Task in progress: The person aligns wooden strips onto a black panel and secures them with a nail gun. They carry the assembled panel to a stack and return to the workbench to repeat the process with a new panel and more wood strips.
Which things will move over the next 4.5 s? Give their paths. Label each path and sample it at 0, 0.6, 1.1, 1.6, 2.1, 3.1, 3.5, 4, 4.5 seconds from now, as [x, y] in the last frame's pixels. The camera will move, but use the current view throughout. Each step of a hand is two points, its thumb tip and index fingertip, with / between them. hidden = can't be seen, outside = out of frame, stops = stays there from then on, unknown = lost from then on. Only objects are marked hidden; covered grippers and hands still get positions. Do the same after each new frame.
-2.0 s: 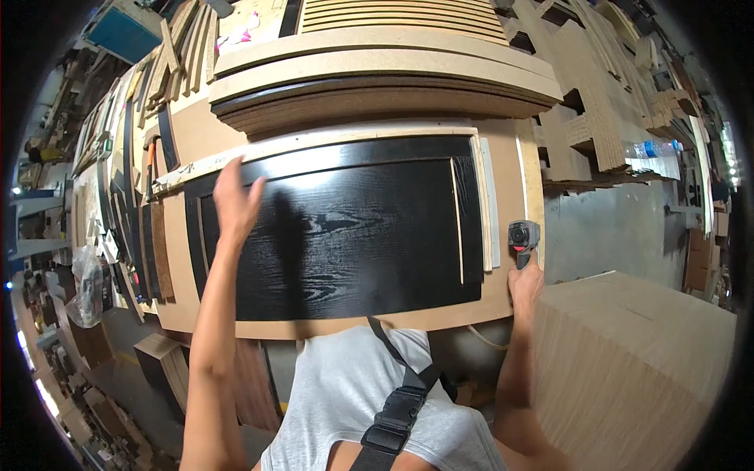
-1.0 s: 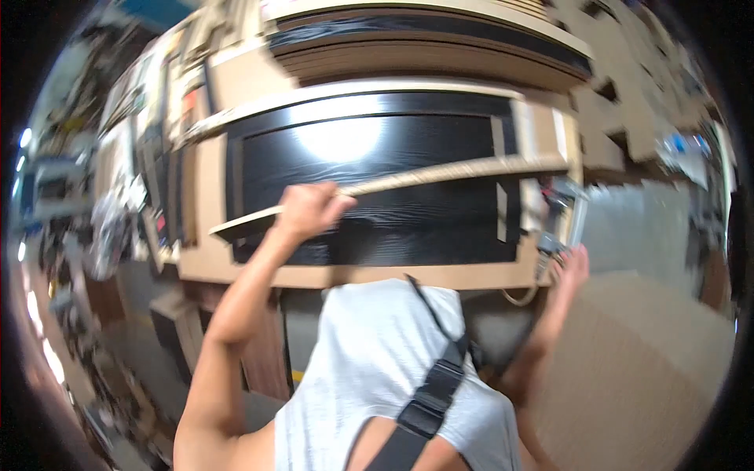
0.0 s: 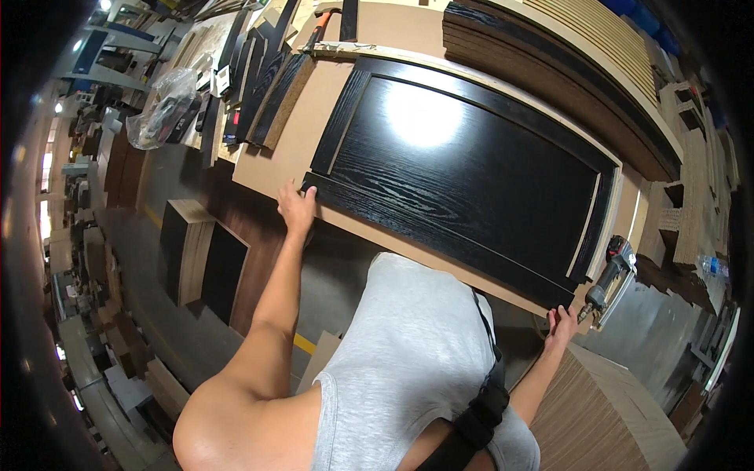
long black-faced wooden strip: [434, 237] [427, 235] [428, 205] [290, 45] [263, 52] [257, 61] stops
long black-faced wooden strip: [577, 69] [577, 69] [577, 69] [577, 69] [577, 69] [563, 75] [487, 191] [440, 236] [446, 237]
left hand: [313, 189]/[293, 179] [300, 183]/[305, 184] [268, 178]/[282, 177] [221, 180]/[231, 163] [226, 130]/[237, 132] [514, 61]/[508, 36] [426, 186]/[423, 148] [375, 225]/[376, 196] [346, 212]/[323, 170]
right hand: [560, 307]/[568, 305] [562, 304]/[565, 301] [607, 267]/[613, 252] [548, 215]/[548, 205] [529, 243]/[532, 236] [541, 253]/[543, 249] [596, 257]/[572, 237] [540, 273]/[533, 273] [517, 268]/[506, 281]

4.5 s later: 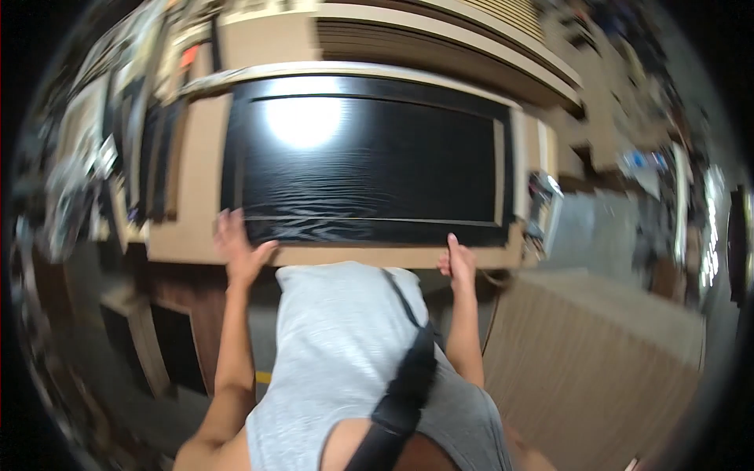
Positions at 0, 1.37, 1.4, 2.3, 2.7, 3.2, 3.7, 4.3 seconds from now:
gray pneumatic nail gun: [540, 204] [540, 204] [540, 204] [540, 204] [548, 207] [541, 258] [534, 259] [503, 257]
left hand: [273, 243]/[237, 210] [219, 220]/[216, 219] [220, 220]/[216, 220] [426, 249]/[433, 218] stops
right hand: [452, 236]/[446, 251] [499, 242]/[499, 241] [498, 242]/[499, 241] [525, 230]/[542, 228] [536, 223]/[550, 212] [525, 279]/[525, 268] [515, 279]/[515, 270] [490, 282]/[489, 279]

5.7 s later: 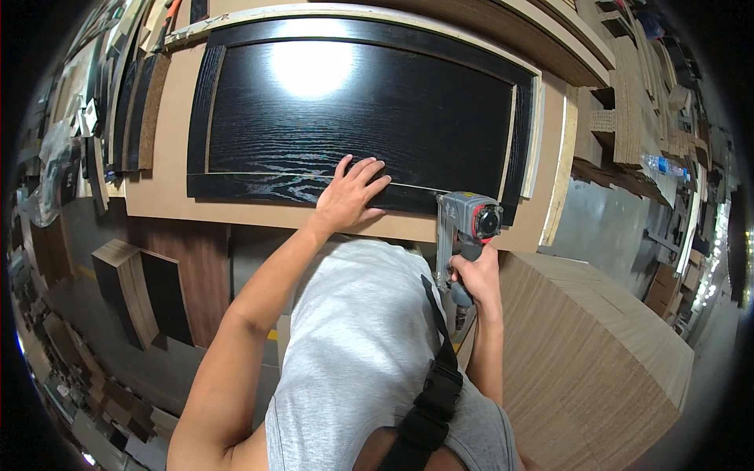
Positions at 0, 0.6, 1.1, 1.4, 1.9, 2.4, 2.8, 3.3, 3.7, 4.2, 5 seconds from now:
gray pneumatic nail gun: [467, 233] [460, 232] [388, 218] [387, 218] [347, 212] [303, 204] [300, 203] [239, 186] [221, 184] [245, 182] [556, 220]
long black-faced wooden strip: [336, 193] [339, 190] [346, 184] [350, 185] [338, 184] [338, 183] [341, 180] hidden hidden hidden [355, 202]
left hand: [382, 212]/[388, 178] [377, 209]/[384, 175] [300, 203]/[298, 167] [302, 204]/[299, 165] [211, 194]/[204, 186] [212, 192]/[209, 184] [216, 193]/[211, 184] [218, 192]/[213, 183] [219, 193]/[213, 183] [220, 190]/[214, 181] [191, 180]/[196, 191]
right hand: [456, 256]/[458, 250] [451, 259]/[453, 248] [387, 248]/[389, 242] [385, 250]/[387, 243] [352, 245]/[354, 239] [310, 237]/[312, 230] [308, 235]/[311, 228] [251, 220]/[259, 207] [231, 214]/[241, 200] [258, 215]/[264, 195] [540, 238]/[548, 228]

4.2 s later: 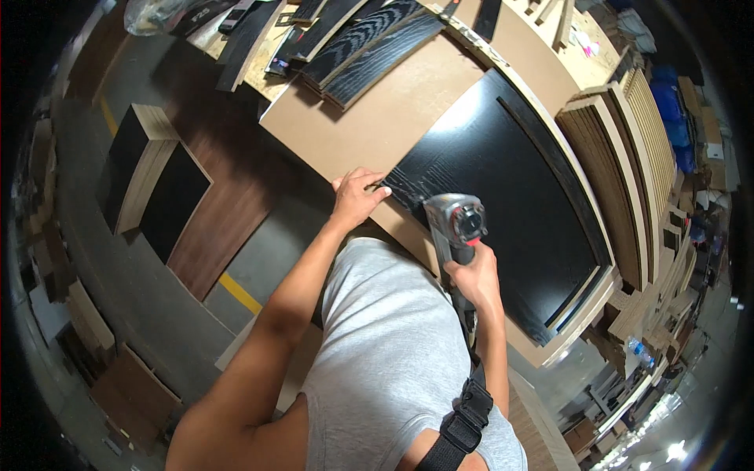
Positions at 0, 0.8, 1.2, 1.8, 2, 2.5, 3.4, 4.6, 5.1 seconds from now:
gray pneumatic nail gun: [455, 228] [566, 353] [574, 328] [572, 337] stops
long black-faced wooden strip: hidden [448, 264] [448, 264] [453, 253] [454, 255] [409, 265] [397, 285] [360, 317] [361, 374]
black wood-grain panel with raised frame: [504, 200] [504, 200] [504, 200] [505, 208] [505, 213] [472, 229] [460, 249] [437, 318] [395, 403]
left hand: [388, 193]/[383, 178] [356, 154]/[346, 164] [368, 162]/[346, 155] [364, 142]/[345, 137] [394, 131]/[373, 108] [383, 121]/[374, 93] [430, 148]/[421, 123] [497, 238]/[502, 215] [484, 408]/[505, 394]
right hand: [451, 263]/[455, 247] [548, 359]/[554, 355] [557, 331]/[571, 333] [540, 323]/[536, 330] [534, 326]/[533, 332] [467, 355]/[472, 359] [466, 356]/[460, 358] [397, 411]/[383, 405] [320, 441]/[317, 430]

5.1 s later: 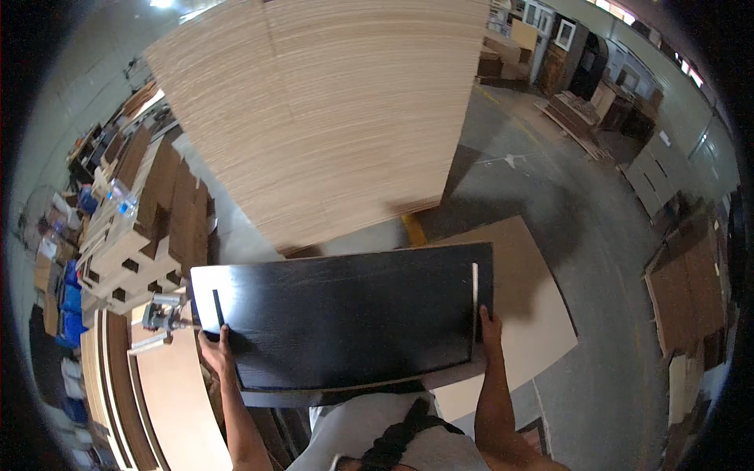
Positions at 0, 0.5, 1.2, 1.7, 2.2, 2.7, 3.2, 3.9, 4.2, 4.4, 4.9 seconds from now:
long black-faced wooden strip: [363, 392] [408, 333] [461, 144] [414, 66] [392, 50] [383, 25] [364, 7] [352, 9] [364, 4] [361, 5] hidden
black wood-grain panel with raised frame: [350, 326] [430, 254] [426, 49] [399, 19] [383, 20] outside outside outside stops
left hand: [224, 325]/[205, 326] [329, 210]/[311, 205] [318, 22]/[296, 33] outside outside/[270, 0] outside [250, 5]/[244, 8] [246, 2]/[224, 1] [240, 5]/[210, 15] [245, 26]/[216, 39] [421, 268]/[412, 282]
right hand: [481, 307]/[481, 309] [551, 299]/[541, 302] [588, 76]/[582, 84] outside/[522, 13] outside/[494, 8] [545, 8]/outside [511, 2]/outside outside/[507, 11] [504, 2]/[498, 9] [490, 4]/[492, 13] [491, 18]/[490, 21]

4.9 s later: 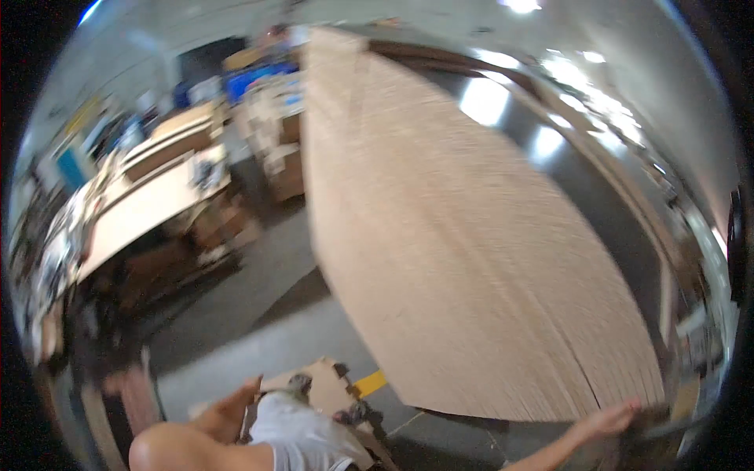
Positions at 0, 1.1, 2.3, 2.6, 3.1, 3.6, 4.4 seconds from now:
left hand: [269, 380]/[263, 373] [208, 408]/[211, 414] [177, 464]/[184, 465] outside outside outside outside
right hand: [638, 404]/[638, 399] [313, 396]/[319, 394] [151, 384]/[155, 383] [129, 389]/[133, 388] [103, 398]/[107, 399] [115, 411]/[119, 404] [133, 385]/[135, 384]

